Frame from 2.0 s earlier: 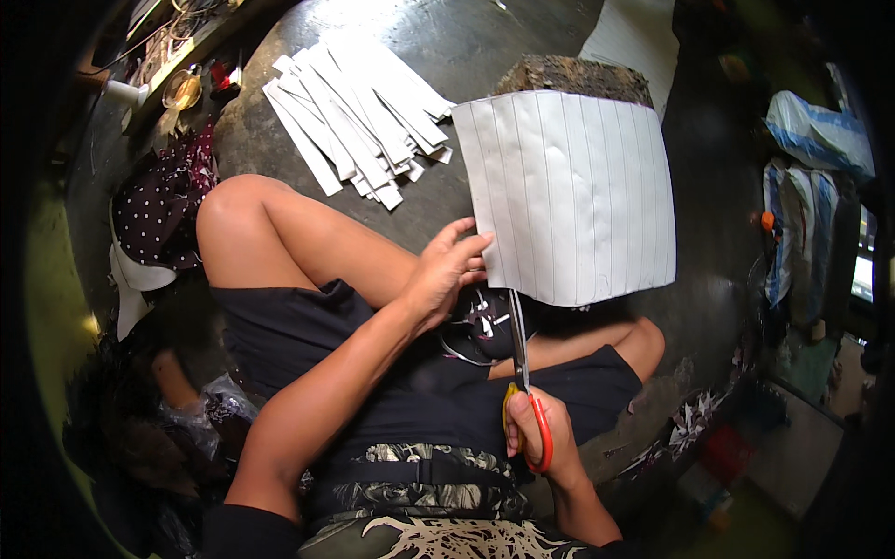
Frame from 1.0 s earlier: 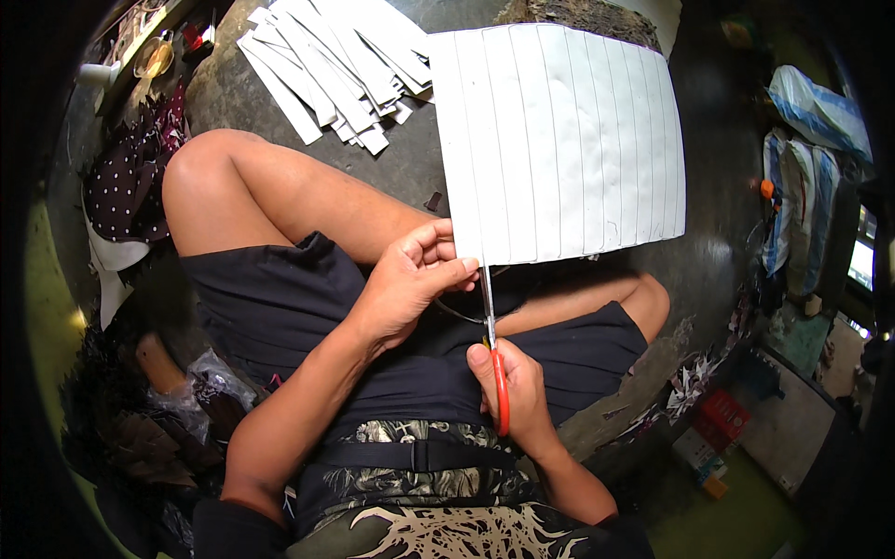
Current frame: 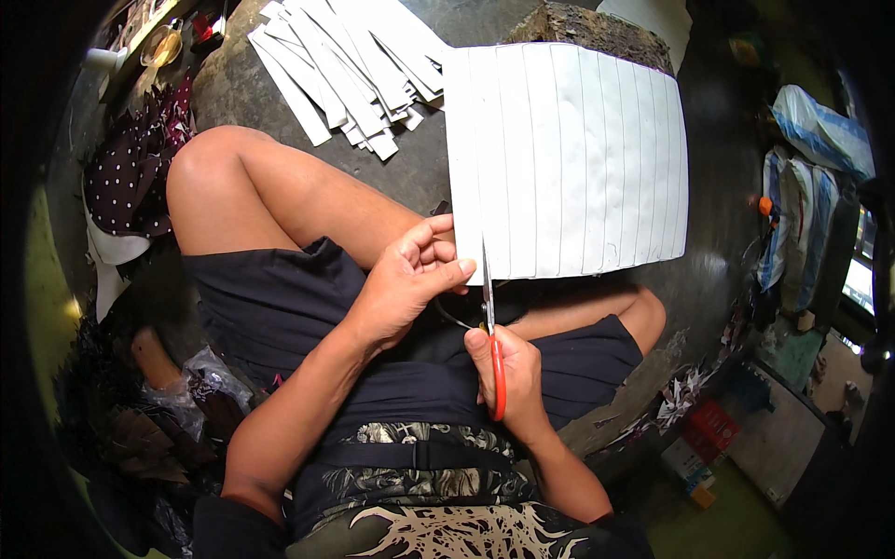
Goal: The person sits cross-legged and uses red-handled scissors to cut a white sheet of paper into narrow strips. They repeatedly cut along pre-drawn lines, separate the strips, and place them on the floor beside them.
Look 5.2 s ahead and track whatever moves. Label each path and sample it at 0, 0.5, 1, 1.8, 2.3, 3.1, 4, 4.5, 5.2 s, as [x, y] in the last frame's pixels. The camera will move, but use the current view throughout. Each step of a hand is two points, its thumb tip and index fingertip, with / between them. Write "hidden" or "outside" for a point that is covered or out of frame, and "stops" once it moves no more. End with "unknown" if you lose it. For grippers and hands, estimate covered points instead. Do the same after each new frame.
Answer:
red-handled scissors: [492, 333] [487, 301] [486, 269] [483, 212] [476, 174] [494, 158] [534, 361] [505, 359] [497, 359]
lined white paper sheet: [571, 161] [568, 160] [568, 154] [574, 146] [575, 145] [585, 142] [583, 155] [579, 159] [575, 160]
white paper strip: hidden [461, 171] [460, 169] [458, 167] [453, 159] [438, 191] hidden hidden hidden
left hand: [471, 259]/[467, 219] [464, 238]/[455, 200] [460, 240]/[450, 198] [455, 244]/[448, 193] [455, 248]/[448, 190] [434, 214]/[416, 144] [491, 197]/[481, 183] [487, 264]/[489, 240] [481, 273]/[483, 240]
right hand: [465, 332]/[486, 367] [463, 300]/[483, 339] [460, 268]/[477, 314] [456, 201]/[465, 253] [449, 159]/[468, 222] [474, 137]/[468, 209] [520, 369]/[518, 399] [484, 362]/[499, 392] [474, 362]/[492, 390]

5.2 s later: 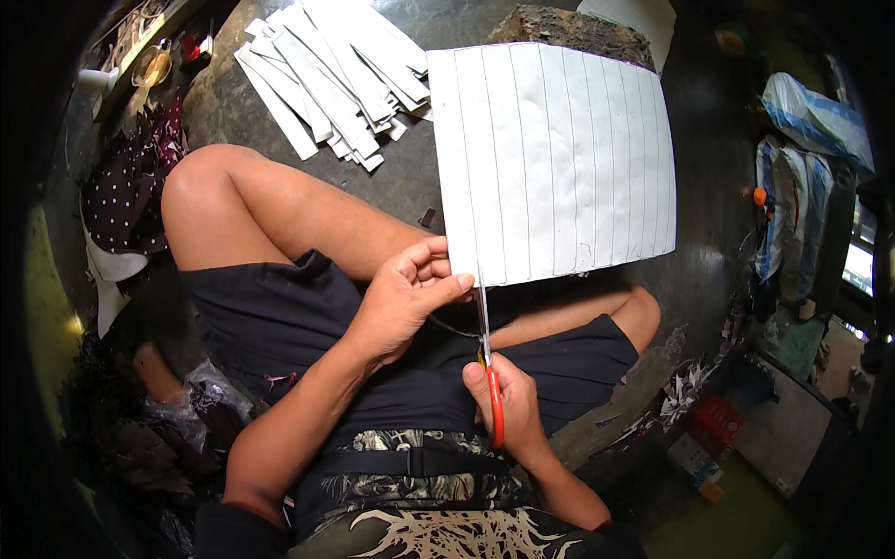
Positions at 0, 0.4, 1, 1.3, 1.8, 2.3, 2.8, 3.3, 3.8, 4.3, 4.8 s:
red-handled scissors: [488, 363] [488, 362] [484, 340] [480, 316] [473, 284] [466, 245] [459, 203] [453, 167] [465, 169] [495, 249] [521, 372]
white paper strip: hidden hidden hidden [446, 182] [442, 184] [441, 186] [436, 181] [434, 178] [423, 198] [334, 77] hidden
left hand: [467, 278]/[469, 246] [465, 267]/[458, 223] [458, 259]/[450, 211] [450, 245]/[439, 202] [446, 251]/[433, 203] [440, 256]/[430, 201] [438, 257]/[428, 200] [439, 260]/[426, 198] [422, 234]/[403, 164] [359, 117]/[360, 124] [477, 221]/[478, 206]
right hand: [464, 367]/[485, 394] [461, 366]/[488, 396] [456, 342]/[484, 375] [455, 318]/[472, 350] [446, 286]/[471, 328] [441, 243]/[456, 287] [433, 197]/[451, 250] [423, 152]/[449, 212] [445, 154]/[447, 223] [477, 245]/[480, 297] [507, 380]/[507, 407]

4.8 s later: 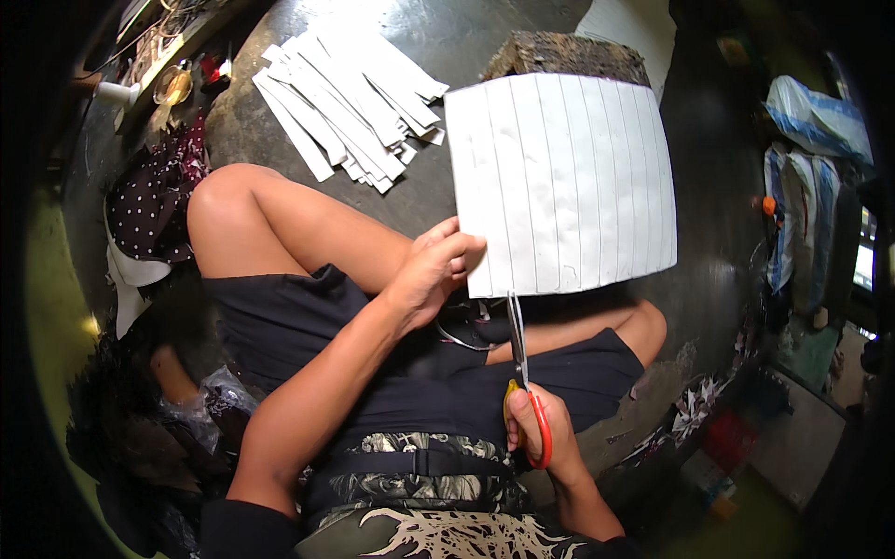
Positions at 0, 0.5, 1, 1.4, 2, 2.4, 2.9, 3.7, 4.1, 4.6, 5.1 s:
red-handled scissors: [524, 383] [502, 379] [493, 375] [492, 375] [489, 352] [481, 321] [474, 292] [469, 237] [465, 215] [457, 189] [472, 227]
white paper strip: hidden hidden hidden hidden [450, 203] [450, 204] [447, 205] [448, 208] [443, 200] [438, 210] [335, 139]
left hand: [483, 239]/[484, 225] [475, 287]/[476, 260] [471, 292]/[472, 264] [468, 297]/[467, 267] [457, 264]/[448, 227] [452, 265]/[441, 225] [450, 271]/[438, 224] [446, 277]/[438, 225] [444, 277]/[437, 222] [442, 278]/[432, 219] [333, 149]/[312, 108]
right hand: [509, 390]/[511, 417] [481, 385]/[503, 412] [471, 378]/[490, 404] [466, 377]/[492, 403] [462, 354]/[489, 386] [457, 320]/[473, 353] [452, 289]/[464, 326] [449, 228]/[458, 276] [439, 203]/[457, 258] [430, 173]/[447, 234] [453, 217]/[466, 274]

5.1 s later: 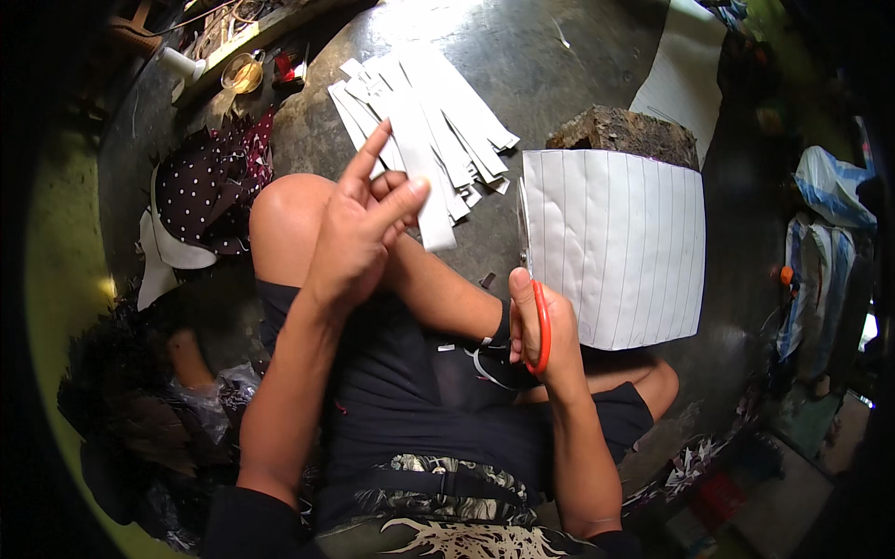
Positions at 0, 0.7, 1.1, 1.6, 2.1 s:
red-handled scissors: [531, 279] [547, 428] [530, 419] [525, 415] [523, 394]
lined white paper sheet: [615, 247] [621, 259] [620, 266] [614, 266] [607, 264]
left hand: [421, 187]/[397, 137] [530, 301]/[528, 282] [526, 336]/[529, 313] [523, 341]/[525, 315] [515, 348]/[512, 309]
right hand: [519, 270]/[517, 321] [539, 432]/[531, 458] [514, 421]/[523, 448] [505, 418]/[518, 445] [504, 394]/[516, 421]

